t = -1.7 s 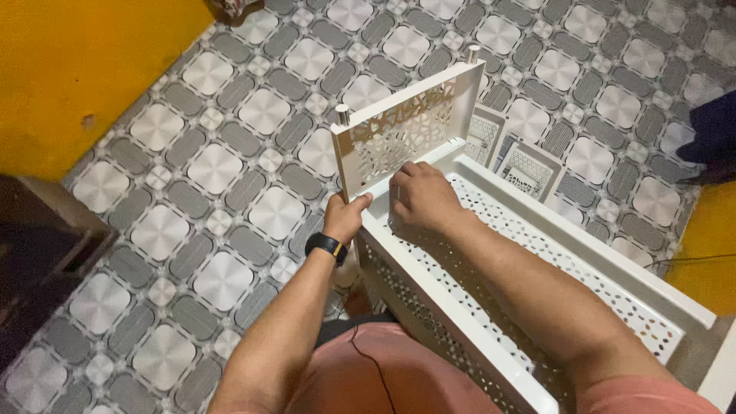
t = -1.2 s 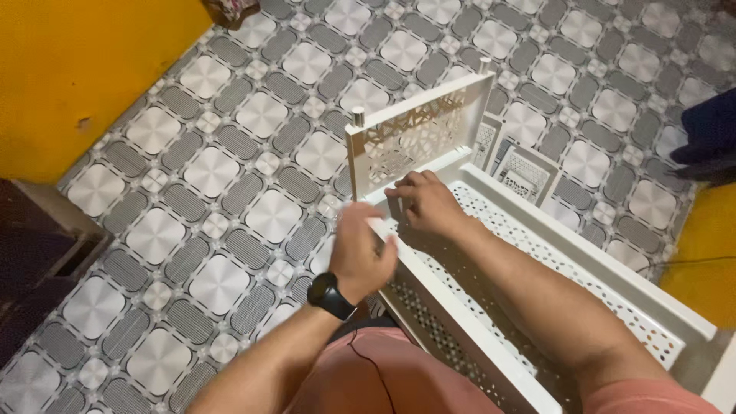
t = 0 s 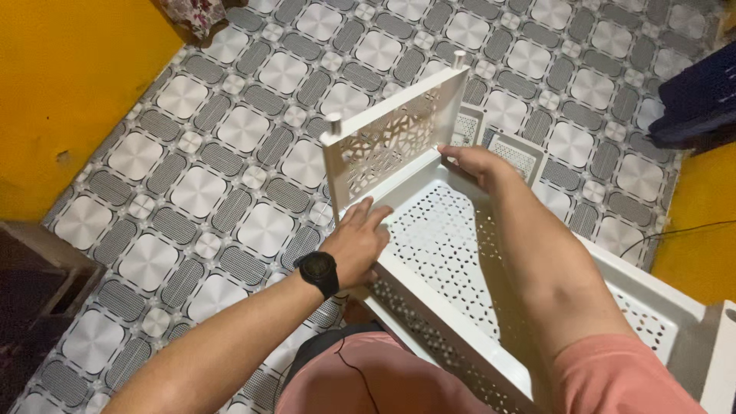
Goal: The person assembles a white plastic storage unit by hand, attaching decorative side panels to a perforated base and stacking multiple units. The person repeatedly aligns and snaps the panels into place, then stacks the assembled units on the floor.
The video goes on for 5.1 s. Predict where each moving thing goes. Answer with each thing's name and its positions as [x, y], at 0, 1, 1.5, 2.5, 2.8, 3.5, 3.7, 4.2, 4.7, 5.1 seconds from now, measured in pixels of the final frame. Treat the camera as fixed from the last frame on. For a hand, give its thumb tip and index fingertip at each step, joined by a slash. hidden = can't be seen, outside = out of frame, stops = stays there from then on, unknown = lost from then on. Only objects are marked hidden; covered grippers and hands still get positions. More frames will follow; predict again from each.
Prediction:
white plastic storage rack with lattice side panels: [471, 259] [462, 250] [466, 250] [470, 249] [468, 254] [465, 249] stops
left hand: [372, 275]/[379, 240] [426, 170]/[421, 155] [428, 165]/[432, 159] [428, 216]/[430, 168] [424, 197]/[431, 180] [432, 171]/[433, 164] [430, 179]/[432, 171] [436, 195]/[437, 163] [432, 195]/[436, 161] [439, 205]/[436, 166]
right hand: [441, 144]/[439, 158] [433, 138]/[449, 164] [451, 135]/[452, 158] [458, 145]/[468, 166] [456, 147]/[470, 175] [458, 144]/[459, 166] [453, 146]/[453, 167] [455, 145]/[464, 166] [452, 145]/[462, 164] [462, 144]/[461, 160]

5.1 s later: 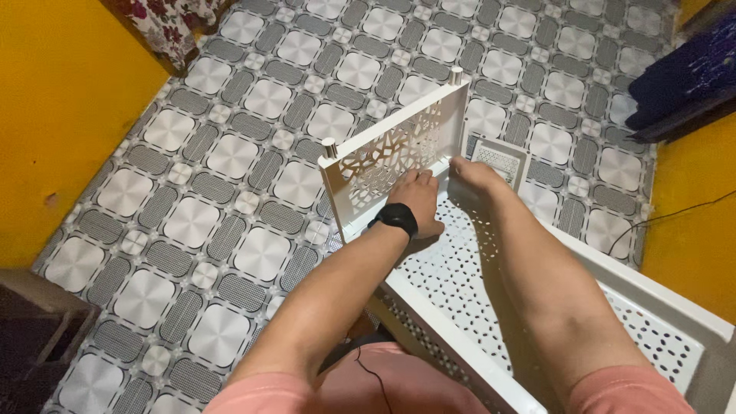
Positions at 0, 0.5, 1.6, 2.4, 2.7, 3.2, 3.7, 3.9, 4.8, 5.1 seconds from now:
white plastic storage rack with lattice side panels: [466, 270] [464, 259] [470, 258] [475, 255] [471, 249] [473, 246] [471, 253] [471, 254] [479, 263] [482, 262]
left hand: [440, 227]/[433, 187] [368, 246]/[334, 230] [364, 232]/[364, 224] [369, 227]/[367, 213] [367, 225]/[367, 214] [367, 225]/[366, 216] [367, 223]/[370, 222] stops
right hand: [455, 160]/[455, 175] [449, 153]/[449, 167] [459, 136]/[468, 114] [484, 82]/[496, 47] [459, 121]/[451, 105] [454, 142]/[451, 141] [444, 160]/[459, 157] [440, 172]/[456, 155] [404, 225]/[390, 207] [395, 230]/[380, 218]

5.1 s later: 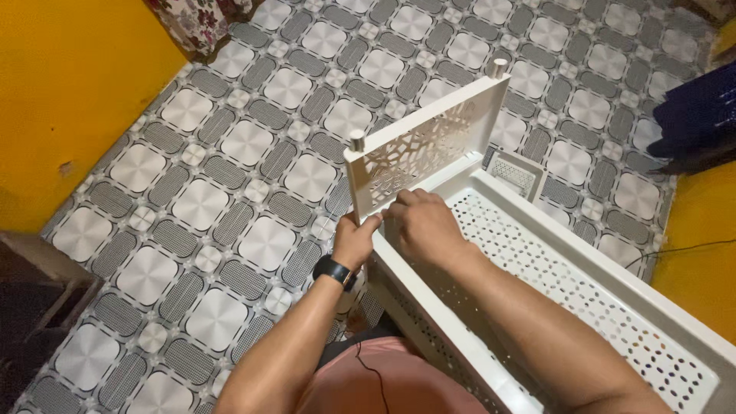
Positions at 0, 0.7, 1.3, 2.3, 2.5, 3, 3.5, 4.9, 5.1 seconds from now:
right hand: [404, 227]/[391, 213] [460, 182]/[448, 172] [456, 174]/[472, 190] [469, 169]/[473, 180] [470, 165]/[466, 175] [471, 168]/[475, 178] [450, 178]/[480, 164] [472, 193]/[471, 170] [460, 190]/[463, 168]

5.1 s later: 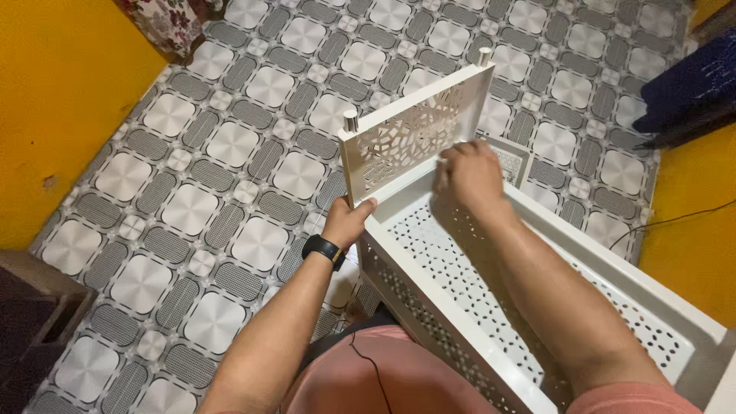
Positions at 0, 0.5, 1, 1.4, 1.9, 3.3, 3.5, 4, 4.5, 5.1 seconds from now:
white plastic storage rack with lattice side panels: [474, 247] [476, 253] [480, 254] [481, 256] [470, 254] [471, 255] [467, 253] [473, 251] [469, 254] [447, 223]
left hand: [372, 201]/[373, 201] [371, 206]/[371, 204] [372, 207]/[372, 207] [370, 209]/[370, 211] [370, 210]/[369, 213] [368, 213]/[370, 212] [367, 211]/[368, 212] [370, 212]/[370, 213] [367, 213]/[371, 213] [395, 199]/[378, 183]
right hand: [441, 178]/[442, 155] [407, 196]/[400, 190] [402, 213]/[391, 202] [410, 201]/[397, 195] [432, 188]/[419, 181] [443, 156]/[453, 178] [442, 157]/[454, 177] [441, 163]/[448, 175] [430, 163]/[457, 162] [450, 227]/[460, 207]

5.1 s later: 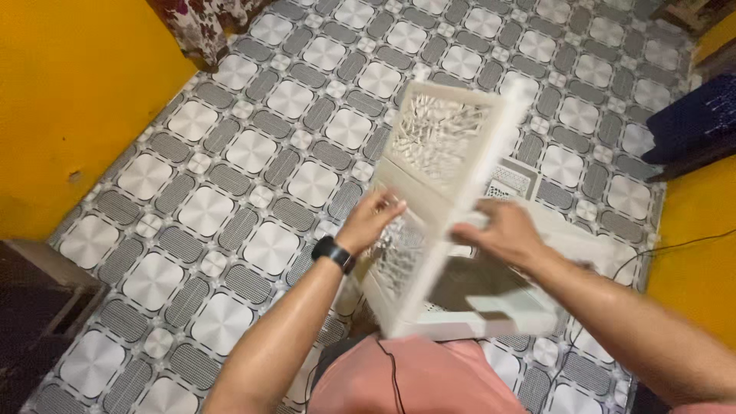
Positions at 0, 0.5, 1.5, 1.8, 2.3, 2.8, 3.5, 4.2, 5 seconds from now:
white plastic storage rack with lattice side panels: [454, 230] [471, 215] [482, 268] [479, 263] [475, 265] [474, 275] [462, 287] [466, 295] [466, 296]
left hand: [406, 205]/[389, 191] [412, 178]/[405, 169] [440, 258]/[425, 228] [436, 256]/[427, 227] [436, 257]/[426, 230] [429, 263]/[419, 241] [487, 202]/[475, 147] [482, 244]/[473, 188] [471, 245]/[456, 193]
right hand: [458, 233]/[467, 216] [582, 215]/[541, 194] [462, 189]/[484, 166] [455, 147]/[468, 119] [431, 157]/[445, 158] [484, 206]/[492, 186] [460, 218]/[471, 185] [573, 191]/[572, 215] [579, 247]/[553, 250]

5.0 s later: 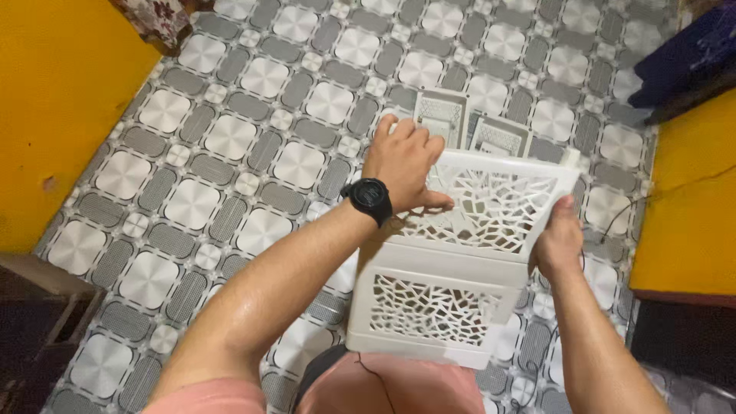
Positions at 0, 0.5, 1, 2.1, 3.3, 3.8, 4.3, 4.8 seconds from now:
white plastic storage rack with lattice side panels: [451, 260] [444, 256] [458, 251] [452, 240] [469, 252] [444, 239] [439, 235] [441, 251]
left hand: [451, 209]/[431, 156] [394, 216]/[389, 188] [424, 233]/[407, 208] [396, 208]/[391, 202] [435, 240]/[418, 213] [407, 237]/[390, 207] [389, 242]/[367, 215] [387, 259]/[360, 232]
right hand: [562, 201]/[537, 206] [569, 207]/[532, 201] [610, 167]/[648, 160] [603, 130]/[587, 137] [442, 151]/[482, 138] [541, 130]/[593, 82] [540, 208]/[527, 191] [512, 262]/[496, 219]

